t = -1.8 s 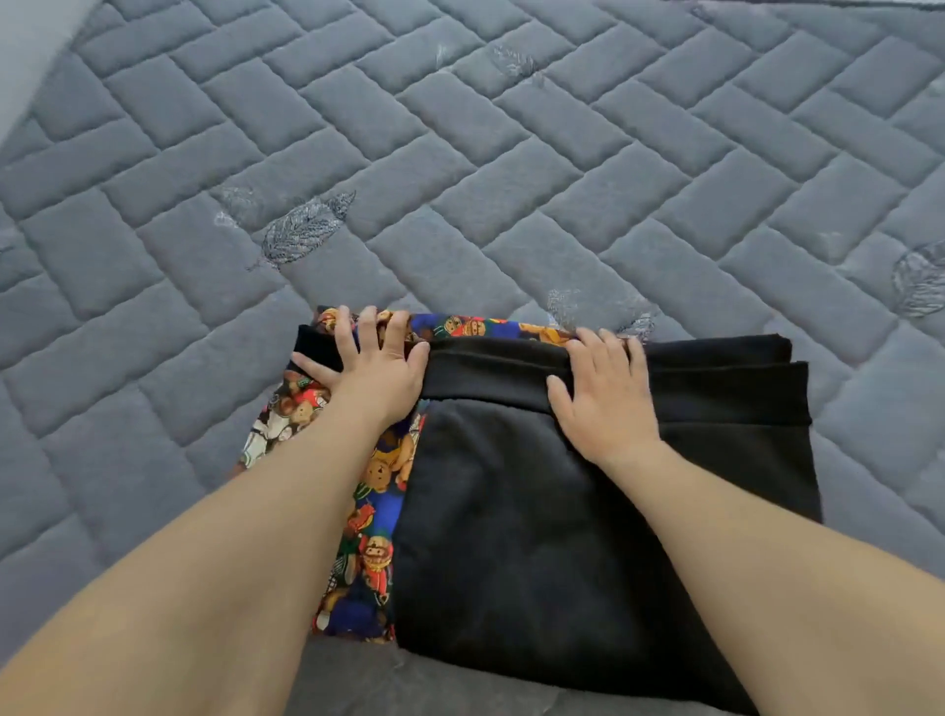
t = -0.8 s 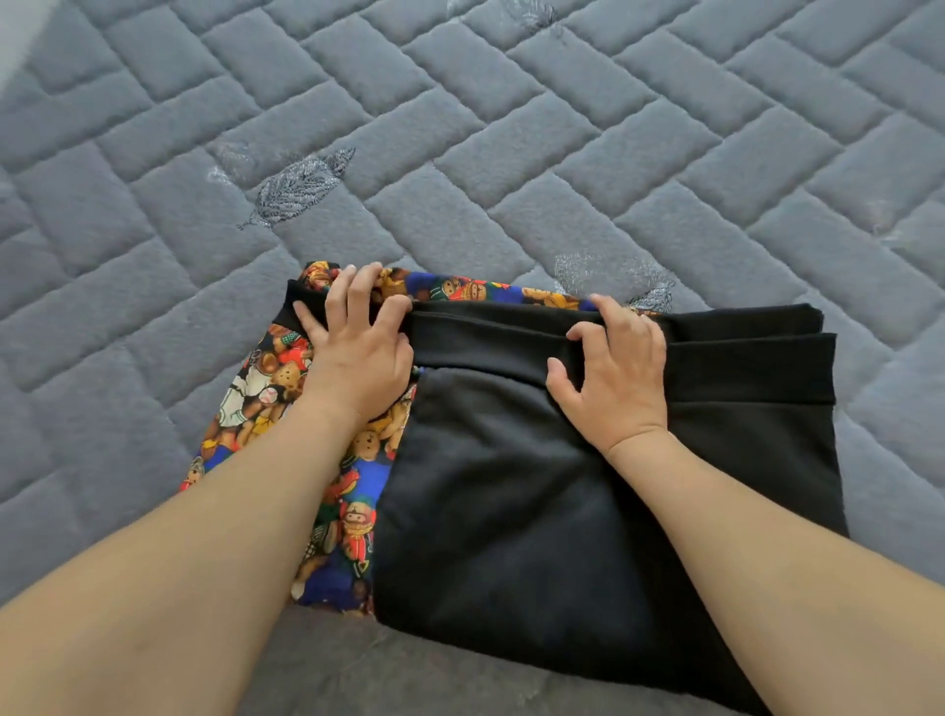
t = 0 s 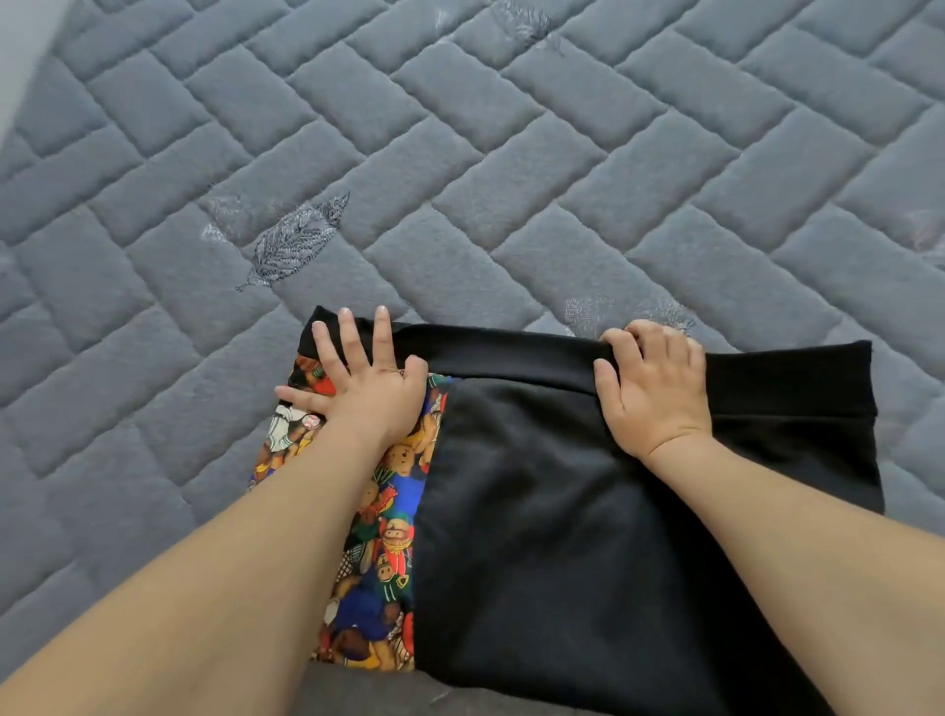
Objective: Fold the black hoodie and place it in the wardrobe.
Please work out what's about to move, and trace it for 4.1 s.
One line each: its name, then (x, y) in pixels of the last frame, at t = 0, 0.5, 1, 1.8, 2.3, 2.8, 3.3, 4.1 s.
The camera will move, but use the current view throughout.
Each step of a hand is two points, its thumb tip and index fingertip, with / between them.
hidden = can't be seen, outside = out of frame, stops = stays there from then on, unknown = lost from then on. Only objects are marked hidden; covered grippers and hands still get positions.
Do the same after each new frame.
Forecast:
black hoodie with teddy bear print: (558, 509) (564, 508) (458, 521) (474, 547) outside hidden outside outside
left hand: (404, 359)/(382, 306) (411, 372)/(371, 317) (307, 491)/(263, 512) (327, 535)/(255, 512) unknown
right hand: (605, 361)/(617, 339) (607, 363)/(616, 341) (307, 359)/(372, 352) (333, 379)/(355, 387) unknown

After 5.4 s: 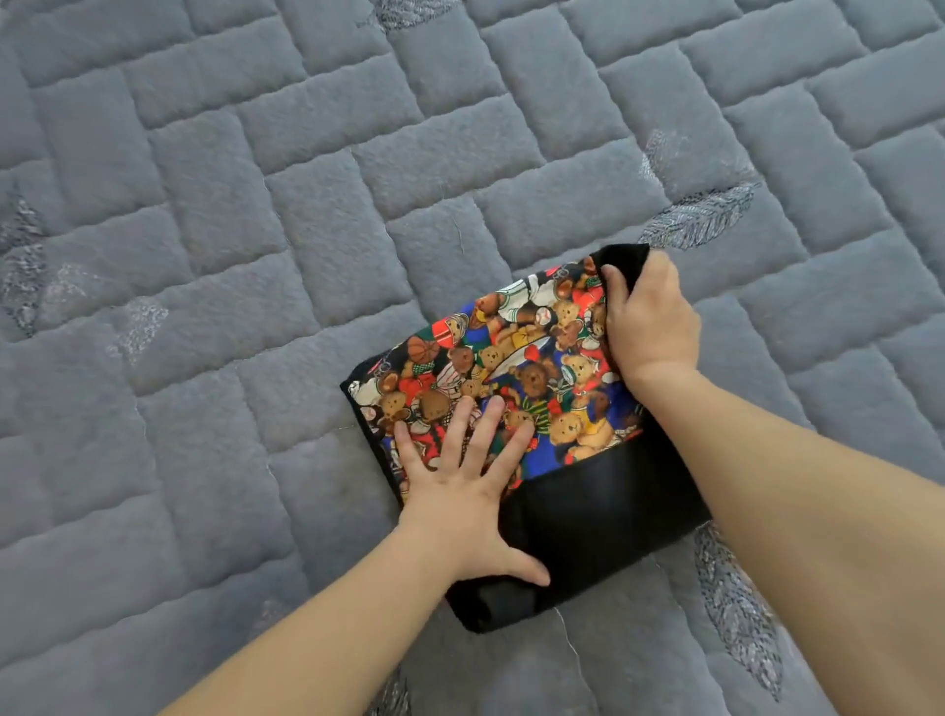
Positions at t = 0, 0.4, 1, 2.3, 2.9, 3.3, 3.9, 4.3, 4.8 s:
black hoodie with teddy bear print: (539, 435) (535, 424) (771, 449) hidden hidden hidden hidden hidden hidden
left hand: (551, 575)/(523, 422) (449, 343)/(416, 332) unknown
right hand: (611, 264)/(644, 267) (598, 273)/(617, 311) unknown

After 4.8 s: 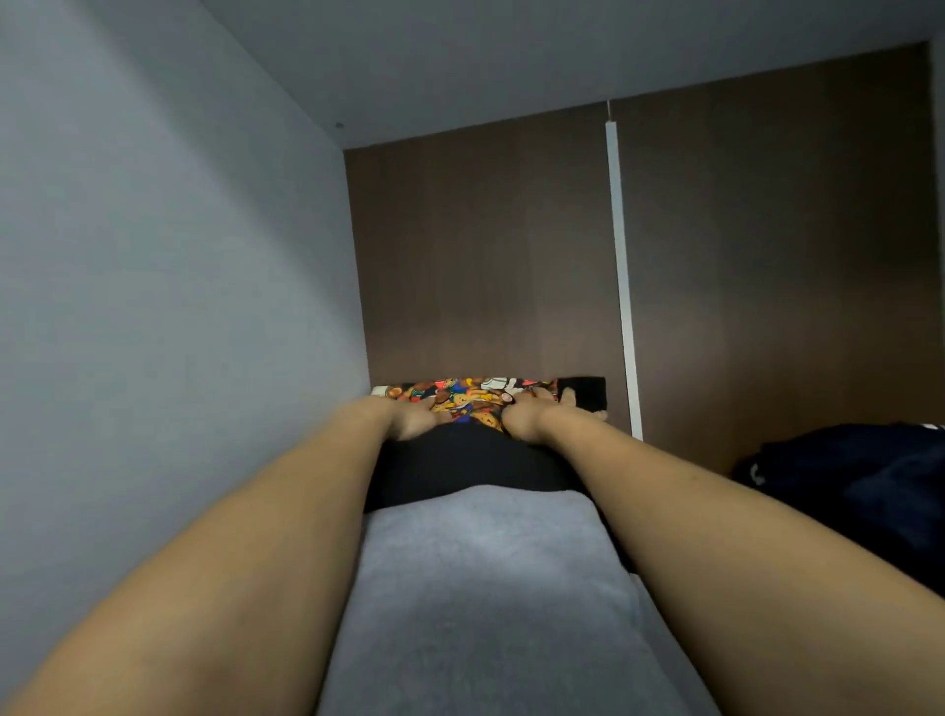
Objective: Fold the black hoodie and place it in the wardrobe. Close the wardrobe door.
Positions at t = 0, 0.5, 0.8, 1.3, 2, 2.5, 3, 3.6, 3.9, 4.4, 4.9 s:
black hoodie with teddy bear print: (480, 440) (698, 479) stops
left hand: (455, 411)/(429, 398) (419, 366)/(377, 336) (265, 500)/(205, 423) unknown
right hand: (503, 411)/(523, 393) (558, 381)/(557, 339) (547, 455)/(523, 337) unknown

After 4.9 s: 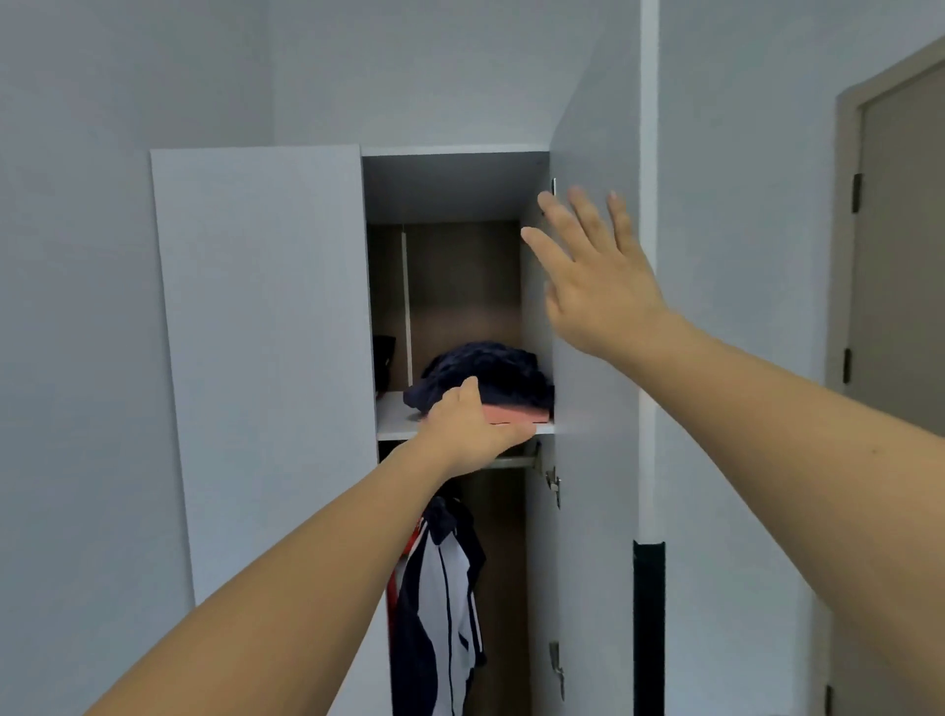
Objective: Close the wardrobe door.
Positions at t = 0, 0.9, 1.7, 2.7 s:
white wardrobe door with black handle: (608, 428) (558, 424) (474, 395) (485, 384)
left hand: (532, 423)/(480, 377) (521, 427)/(505, 364) (384, 433)/(365, 358) (384, 421)/(373, 356)
right hand: (553, 278)/(533, 223) (529, 369)/(516, 297) (424, 400)/(418, 337) (423, 394)/(419, 339)

